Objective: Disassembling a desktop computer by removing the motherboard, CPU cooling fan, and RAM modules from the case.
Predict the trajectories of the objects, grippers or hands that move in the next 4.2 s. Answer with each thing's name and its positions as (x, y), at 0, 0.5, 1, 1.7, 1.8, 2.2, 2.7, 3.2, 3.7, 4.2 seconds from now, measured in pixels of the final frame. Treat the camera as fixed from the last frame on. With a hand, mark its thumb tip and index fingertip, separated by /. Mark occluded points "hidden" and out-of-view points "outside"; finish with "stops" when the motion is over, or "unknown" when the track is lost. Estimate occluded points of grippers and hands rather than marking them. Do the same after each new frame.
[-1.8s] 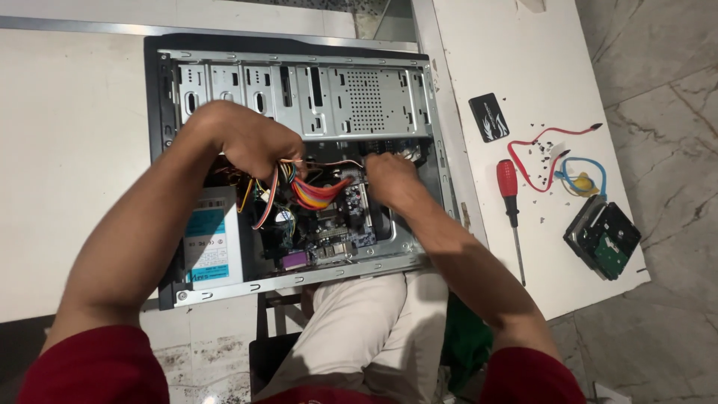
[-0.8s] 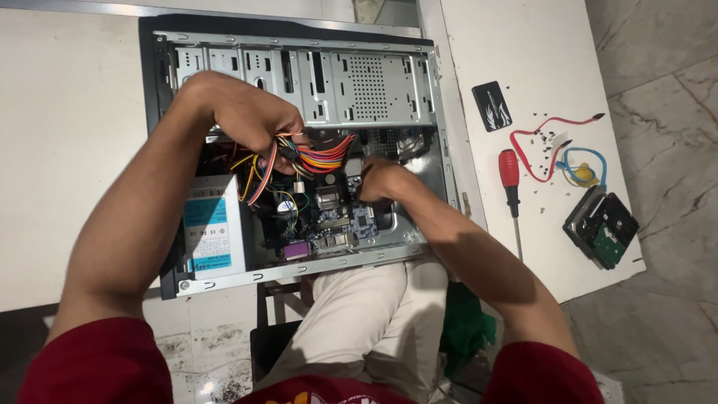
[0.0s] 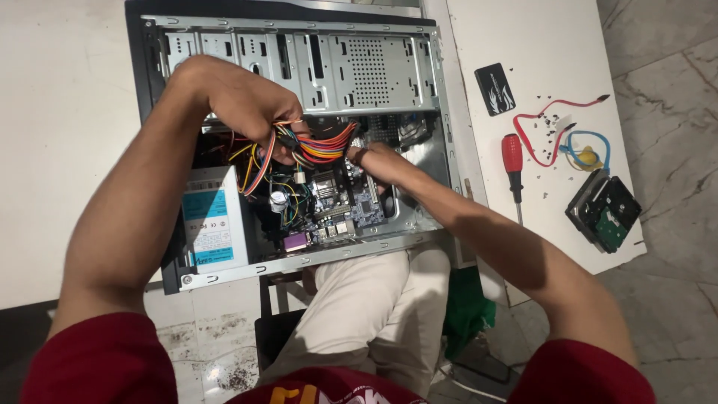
blue motherboard: (323, 195) (324, 197) (324, 196) (329, 194) (330, 194) (330, 193) (355, 186) (380, 181) (421, 169) (496, 145)
black CPU cooling fan with heatsink: (279, 202) (279, 206) (278, 206) (282, 202) (282, 202) (283, 201) (310, 192) (331, 193) (369, 191) (455, 146)
bundle of multicolored power cables: (297, 145) (300, 145) (299, 145) (299, 145) (299, 146) (300, 146) (299, 148) (288, 151) (283, 154) (292, 158)
left hand: (263, 152)/(270, 161) (261, 147)/(276, 162) (260, 148)/(277, 164) (261, 147)/(275, 162) (264, 151)/(276, 164) (259, 144)/(276, 162) (260, 150)/(272, 159) (261, 179)/(268, 159) (262, 182)/(266, 161) (274, 182)/(283, 167)
right hand: (347, 155)/(362, 156) (349, 132)/(353, 141) (355, 133)/(352, 155) (362, 137)/(362, 134) (355, 144)/(364, 140) (362, 137)/(359, 136) (399, 135)/(398, 156) (429, 122)/(425, 147) (475, 102)/(472, 127) (596, 110)/(560, 117)

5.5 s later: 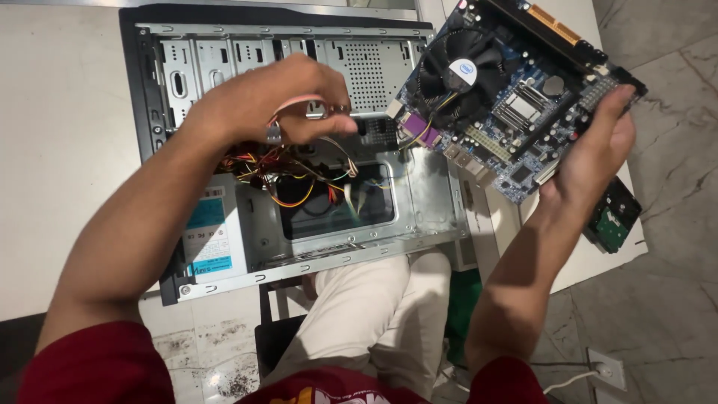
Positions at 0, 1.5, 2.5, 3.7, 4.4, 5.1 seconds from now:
blue motherboard: (510, 99) (333, 57) (296, 70) (292, 71) stops
black CPU cooling fan with heatsink: (461, 74) (295, 27) (255, 60) (256, 62) (251, 66) (247, 65)
bundle of multicolored power cables: (294, 159) (287, 177) stops
left hand: (348, 131)/(328, 128) outside/(299, 15) outside/(209, 37) outside outside outside
right hand: (630, 95)/(588, 88) (417, 12)/(388, 22) (360, 14)/(366, 19) (351, 17)/(370, 60) (346, 20)/(359, 34) (303, 47)/(304, 42)

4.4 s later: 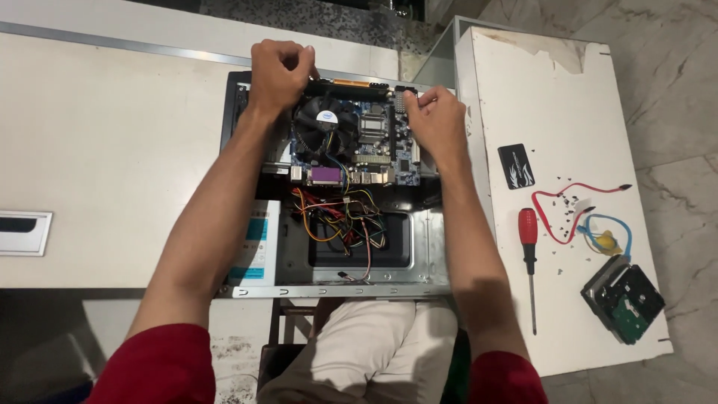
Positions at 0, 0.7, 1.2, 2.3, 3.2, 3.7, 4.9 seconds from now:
left hand: (310, 54)/(317, 72) (326, 70)/(336, 76) stops
right hand: (409, 99)/(418, 110) (374, 118)/(375, 113) (356, 135)/(362, 123) (350, 157)/(355, 146) (349, 154)/(360, 152) (301, 160)/(298, 148) (300, 135)/(299, 136)

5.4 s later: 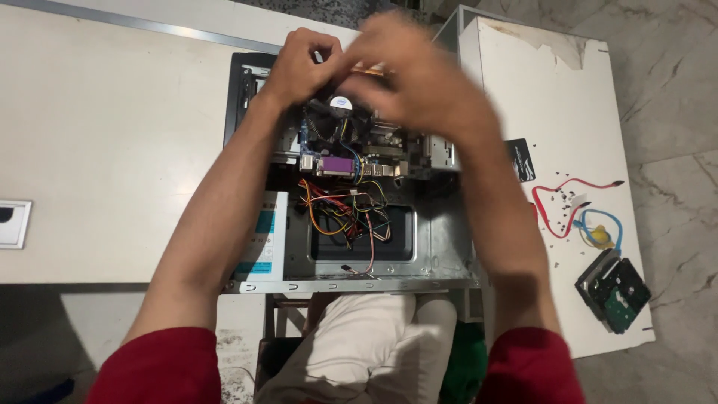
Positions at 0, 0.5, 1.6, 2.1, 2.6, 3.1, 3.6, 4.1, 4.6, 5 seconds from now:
left hand: (345, 69)/(342, 73) (343, 61)/(347, 69) (306, 10)/(332, 38) (297, 13)/(314, 30) (302, 18)/(319, 37) (306, 20)/(321, 40) (308, 23)/(322, 41) (319, 29)/(329, 46) (325, 34)/(328, 49) (324, 34)/(328, 50)
right hand: (350, 97)/(345, 86) (370, 97)/(372, 98) (331, 77)/(339, 79) (314, 81)/(326, 67) (308, 111)/(317, 87) (345, 181)/(330, 79) (337, 147)/(332, 78) (339, 153)/(329, 78) (344, 153)/(332, 81) (370, 92)/(373, 90)

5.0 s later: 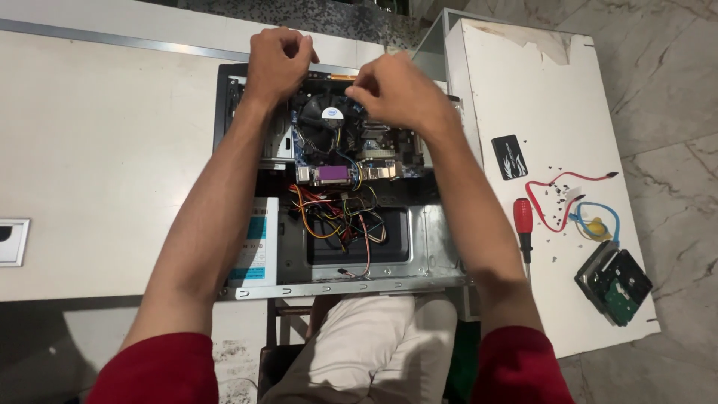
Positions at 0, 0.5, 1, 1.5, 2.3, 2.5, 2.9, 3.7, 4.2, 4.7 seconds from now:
right hand: (355, 97)/(358, 94) (353, 104)/(357, 109) (349, 102)/(355, 104) (349, 101)/(357, 108) (349, 104)/(353, 102) (349, 103)/(352, 100) (349, 103)/(351, 101) (322, 140)/(337, 89) (328, 155)/(342, 97) (335, 155)/(339, 90)

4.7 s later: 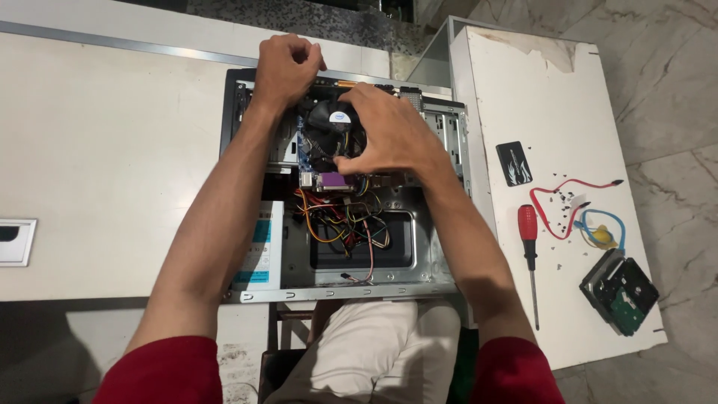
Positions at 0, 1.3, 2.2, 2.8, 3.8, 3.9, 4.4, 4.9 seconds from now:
black CPU cooling fan with heatsink: (337, 125) (332, 127) (330, 122) (335, 119) (331, 126) (331, 127) (337, 120) (363, 91)
right hand: (339, 162)/(343, 98) (316, 168)/(350, 104) (314, 163)/(348, 101) (318, 159)/(349, 103) (312, 170)/(349, 103) (314, 169)/(347, 104) (326, 164)/(345, 102) (371, 115)/(362, 112)

